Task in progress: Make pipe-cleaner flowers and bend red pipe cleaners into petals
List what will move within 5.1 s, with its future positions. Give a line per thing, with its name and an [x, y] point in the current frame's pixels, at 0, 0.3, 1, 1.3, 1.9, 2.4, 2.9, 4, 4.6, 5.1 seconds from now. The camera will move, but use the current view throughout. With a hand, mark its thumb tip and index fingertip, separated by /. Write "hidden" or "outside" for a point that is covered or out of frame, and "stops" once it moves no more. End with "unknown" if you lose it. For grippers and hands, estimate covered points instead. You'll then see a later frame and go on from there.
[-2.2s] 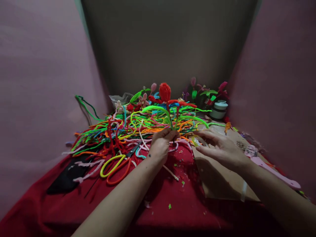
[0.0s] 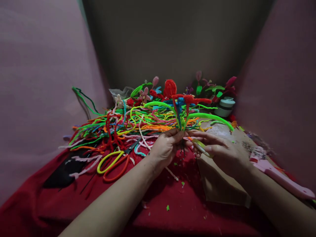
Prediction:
pipe-cleaner bouquet with red and blue flowers and green leaves: [180, 114] [182, 113] [188, 114] [189, 119] [200, 123] [203, 125] [203, 124] [207, 121] [209, 122] [212, 121]
left hand: [187, 133]/[188, 135] [188, 133]/[190, 137] [190, 135]/[193, 141] [191, 138]/[192, 146] [201, 144]/[197, 153] [197, 149]/[193, 153] [196, 149]/[195, 153] [198, 144]/[197, 151] [203, 146]/[197, 157] [202, 153]/[197, 140]
right hand: [204, 148]/[193, 135] [205, 147]/[192, 140] [198, 147]/[198, 157] [197, 145]/[194, 153] [198, 145]/[198, 156] [196, 143]/[189, 149] [196, 144]/[193, 148] [197, 144]/[190, 152] [198, 142]/[188, 145] [201, 138]/[196, 138]

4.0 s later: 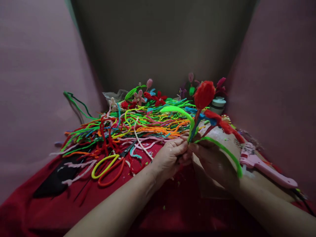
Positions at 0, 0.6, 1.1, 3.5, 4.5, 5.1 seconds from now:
pipe-cleaner bouquet with red and blue flowers and green leaves: [197, 121] [200, 122] [202, 121] [190, 124] [201, 120] [195, 121]
left hand: [191, 143]/[190, 150] [194, 145]/[190, 155] [195, 151]/[190, 139] [187, 142]/[185, 149] [195, 143]/[197, 154] [189, 139]/[185, 133]
right hand: [189, 144]/[184, 152] [190, 142]/[181, 145] [193, 137]/[188, 138] [192, 143]/[189, 137] [191, 140]/[195, 149] [189, 140]/[186, 136]

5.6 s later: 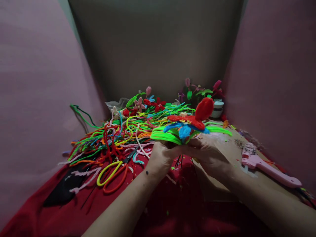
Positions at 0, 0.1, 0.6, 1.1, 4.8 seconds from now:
left hand: [191, 145]/[189, 137] [190, 143]/[188, 138] [187, 146]/[189, 146] [188, 143]/[188, 139] [188, 144]/[188, 159]
right hand: [183, 148]/[180, 149] [183, 146]/[180, 146] [187, 147]/[184, 146] [186, 145]/[185, 149] [190, 140]/[188, 153]

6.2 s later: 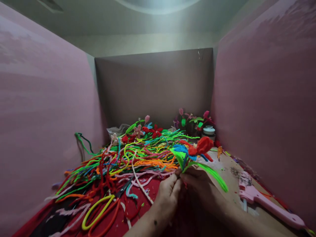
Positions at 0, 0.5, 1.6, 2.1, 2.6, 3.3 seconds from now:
left hand: [185, 178]/[187, 186] [185, 177]/[183, 191] [182, 186]/[186, 192] [184, 184]/[187, 194] [185, 182]/[186, 194] [184, 180]/[181, 190]
right hand: [182, 175]/[182, 185] [180, 174]/[172, 174] [182, 171]/[178, 170] [185, 176]/[179, 177] [184, 172]/[178, 178] [182, 175]/[175, 172]

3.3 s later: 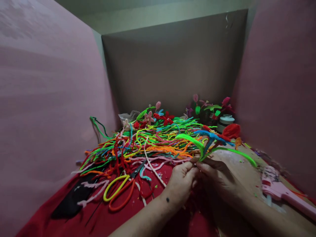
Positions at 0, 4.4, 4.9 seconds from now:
pipe-cleaner bouquet with red and blue flowers and green leaves: [209, 143] [205, 143] [202, 141]
left hand: [201, 169]/[197, 178] [203, 170]/[203, 183] [202, 168]/[202, 179]
right hand: [199, 163]/[190, 159] [198, 164]/[189, 172] unknown

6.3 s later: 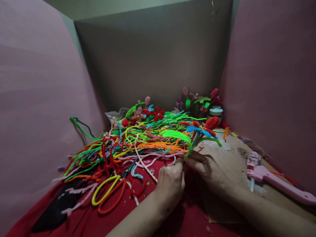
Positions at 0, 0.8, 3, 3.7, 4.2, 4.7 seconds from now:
pipe-cleaner bouquet with red and blue flowers and green leaves: [195, 138] [196, 129] [199, 136] [195, 132] [198, 128] [193, 128]
left hand: [183, 168]/[186, 169] [187, 162]/[190, 171] [184, 165]/[188, 172] [190, 162]/[193, 171] [191, 170]/[192, 179] [186, 167]/[189, 170]

